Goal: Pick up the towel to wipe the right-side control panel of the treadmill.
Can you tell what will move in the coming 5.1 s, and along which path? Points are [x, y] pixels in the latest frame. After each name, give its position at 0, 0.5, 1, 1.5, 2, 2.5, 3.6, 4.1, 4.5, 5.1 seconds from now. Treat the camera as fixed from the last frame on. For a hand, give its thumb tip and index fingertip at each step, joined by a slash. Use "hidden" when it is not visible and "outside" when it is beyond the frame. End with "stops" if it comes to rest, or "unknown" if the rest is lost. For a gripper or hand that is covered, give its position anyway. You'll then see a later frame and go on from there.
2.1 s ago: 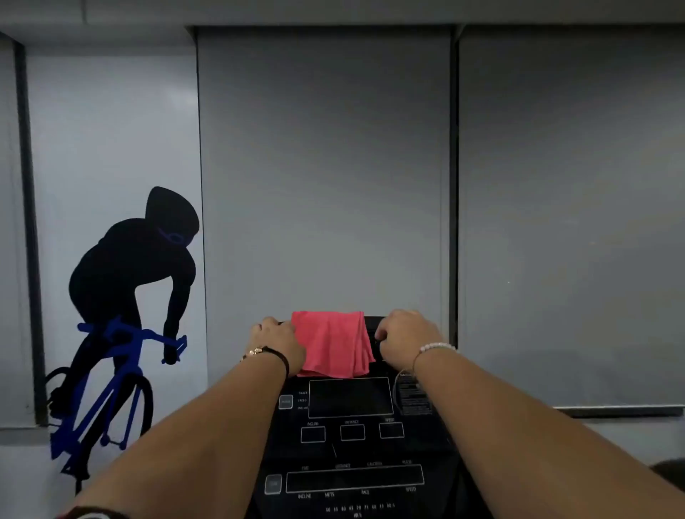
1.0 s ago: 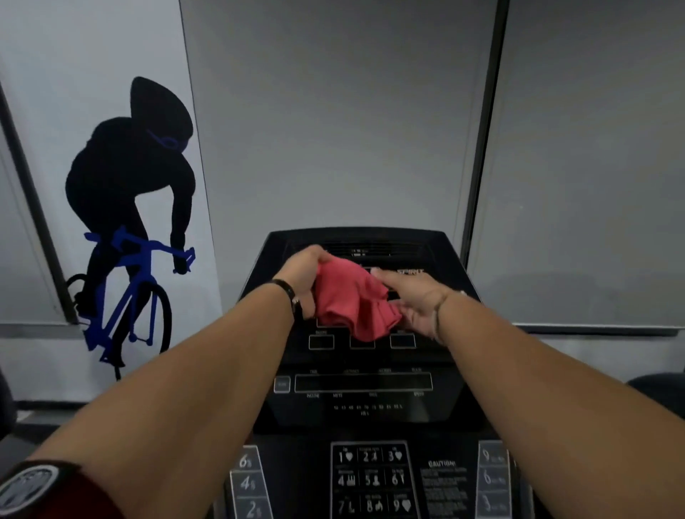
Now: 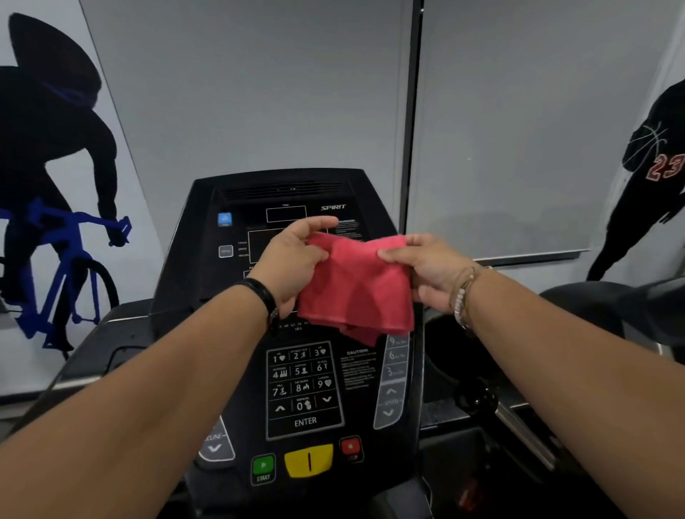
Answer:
pink towel: [356, 285] [437, 324] [422, 307] [425, 321] [432, 331] [435, 351] [440, 345] [443, 364] [442, 341] [424, 336]
left hand: [323, 255]/[339, 222] [397, 284]/[408, 273] [370, 312]/[382, 298] [367, 312]/[381, 299] [371, 312]/[386, 301] [370, 315]/[389, 300] [369, 313]/[387, 301] [370, 312]/[387, 301] [370, 311]/[388, 301] [399, 296]/[406, 297]
right hand: [370, 255]/[379, 247] [424, 293]/[404, 265] [404, 291]/[395, 290] [407, 304]/[398, 302] [410, 313]/[399, 307] [413, 339]/[401, 332] [415, 324]/[405, 318] [417, 347]/[406, 339] [421, 317]/[407, 313] [453, 306]/[439, 299]

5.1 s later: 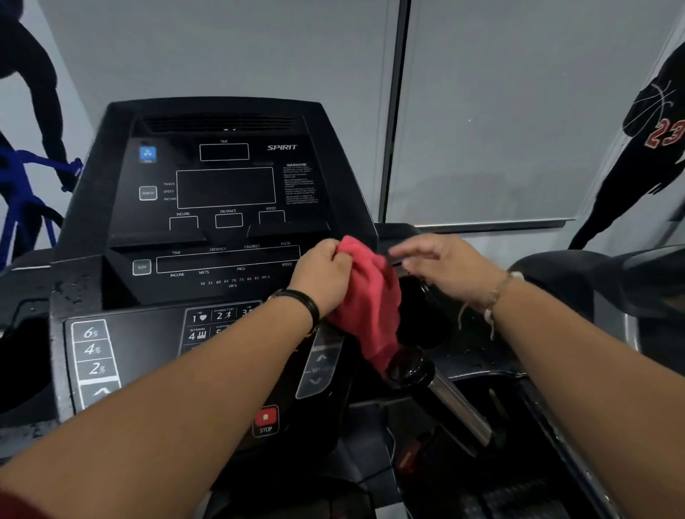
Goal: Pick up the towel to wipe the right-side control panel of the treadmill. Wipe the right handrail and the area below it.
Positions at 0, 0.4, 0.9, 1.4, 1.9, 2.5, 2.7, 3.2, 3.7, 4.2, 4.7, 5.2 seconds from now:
pink towel: [370, 300] [377, 356] [370, 407] [361, 429] [361, 415] [375, 413] [379, 387] [404, 395] [400, 391] [409, 401] [404, 392] [419, 377]
left hand: [345, 254]/[354, 256] [375, 331]/[368, 294] [350, 383]/[369, 325] [348, 456]/[361, 386] [355, 451]/[375, 394] [369, 407]/[376, 339] [360, 353]/[382, 312] [410, 351]/[419, 326] [373, 366]/[411, 358] [385, 375]/[412, 358] [374, 355]/[400, 343] [382, 338]/[401, 324]
right hand: [404, 267]/[390, 259] [421, 324]/[412, 331] [404, 301]/[409, 329] [380, 299]/[381, 323] [383, 304]/[380, 323] [409, 305]/[402, 334] [444, 299]/[435, 319] [414, 339]/[404, 336] [396, 369]/[418, 346] [432, 383]/[398, 311] [393, 345]/[398, 344] [398, 399]/[409, 364]

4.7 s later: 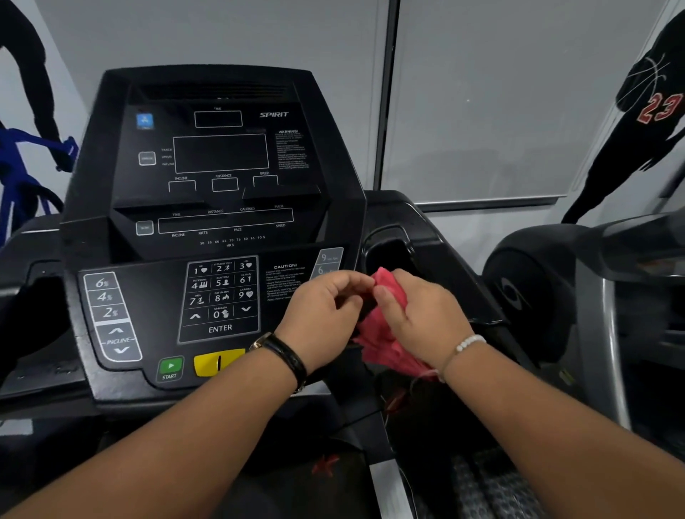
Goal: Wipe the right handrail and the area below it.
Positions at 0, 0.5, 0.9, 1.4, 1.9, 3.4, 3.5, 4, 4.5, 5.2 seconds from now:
pink towel: [385, 326] [401, 318] [402, 319] [407, 334] [418, 337] [463, 378] [462, 371] [465, 387] [457, 381] [468, 387]
left hand: [359, 295]/[381, 282] [367, 281]/[383, 268] [408, 249]/[415, 239] [422, 264]/[426, 257] [413, 273]/[429, 268] [411, 273]/[427, 261] [413, 274]/[428, 262] [414, 274]/[431, 263] stops
right hand: [375, 283]/[381, 289] [382, 337]/[392, 308] [389, 335]/[406, 311] [393, 348]/[409, 307] [399, 357]/[416, 322] [464, 384]/[448, 338] [478, 384]/[455, 344] [448, 389]/[439, 344] [449, 403]/[449, 379] [462, 383]/[452, 367]

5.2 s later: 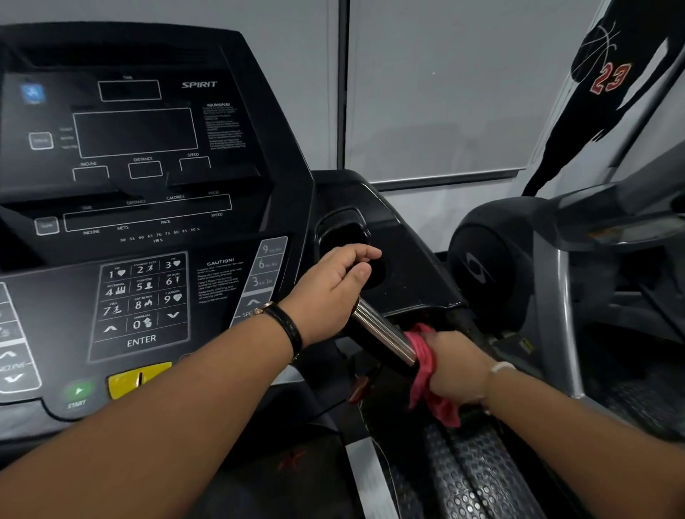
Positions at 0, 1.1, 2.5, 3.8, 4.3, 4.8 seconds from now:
pink towel: [426, 375] [386, 351] [411, 289] [425, 293] [434, 287] [428, 294]
left hand: [366, 264]/[384, 253] [318, 225]/[309, 195] [319, 228]/[313, 202] [323, 236]/[314, 201] [322, 235]/[313, 201] [333, 205]/[319, 176]
right hand: [420, 371]/[410, 355] [380, 285]/[370, 323] [374, 295]/[360, 277] [396, 295]/[386, 265] [399, 274]/[406, 249] [382, 274]/[378, 274]

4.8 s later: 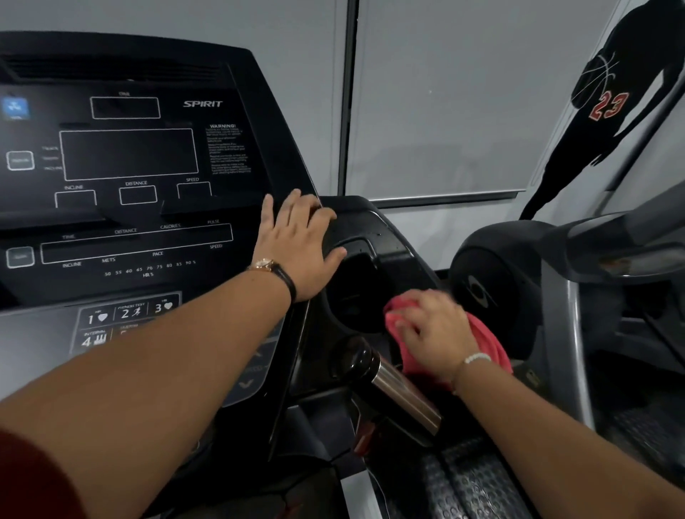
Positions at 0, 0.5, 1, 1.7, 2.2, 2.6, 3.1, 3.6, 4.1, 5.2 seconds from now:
pink towel: [447, 340] [438, 328] [432, 312] [429, 293] [425, 300] [414, 301] [408, 288] [398, 270] [403, 270] [369, 245]
left hand: [345, 241]/[330, 207] [339, 238]/[319, 195] stops
right hand: [397, 316]/[390, 313] [400, 317]/[383, 292] [400, 300]/[383, 283] [391, 280]/[388, 256] [388, 293]/[383, 265] [384, 293]/[410, 257] [390, 280]/[392, 254] [394, 260]/[376, 235] [387, 244]/[389, 236] [352, 224]/[354, 201]

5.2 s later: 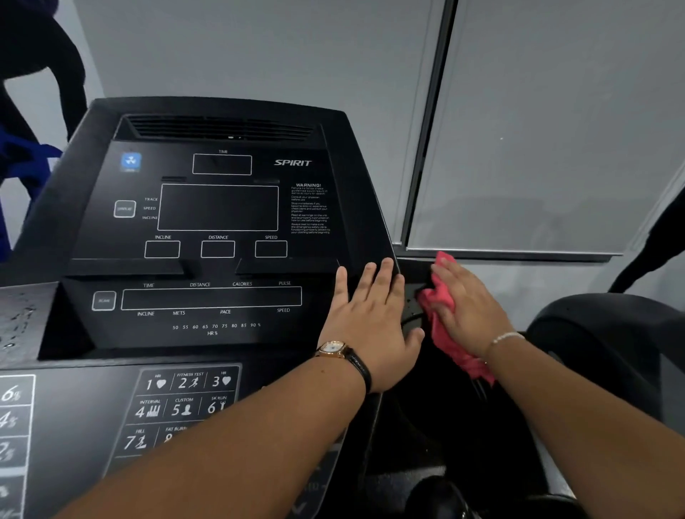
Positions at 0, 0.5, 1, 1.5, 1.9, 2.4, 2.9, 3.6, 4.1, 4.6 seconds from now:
pink towel: [447, 321] [442, 313] [440, 321] [443, 328] [390, 395] [417, 387] [421, 419] [455, 378] [427, 377] [400, 377]
left hand: [422, 318]/[401, 262] [421, 316]/[401, 261] [422, 320]/[401, 262] [409, 317]/[402, 263] stops
right hand: [430, 295]/[433, 267] [412, 278]/[415, 262] [412, 306]/[399, 265] [399, 340]/[403, 273] [382, 406]/[372, 365] [409, 334]/[409, 312] [393, 375]/[386, 360] [452, 335]/[457, 332] [422, 361]/[421, 355] [403, 380]/[400, 378]

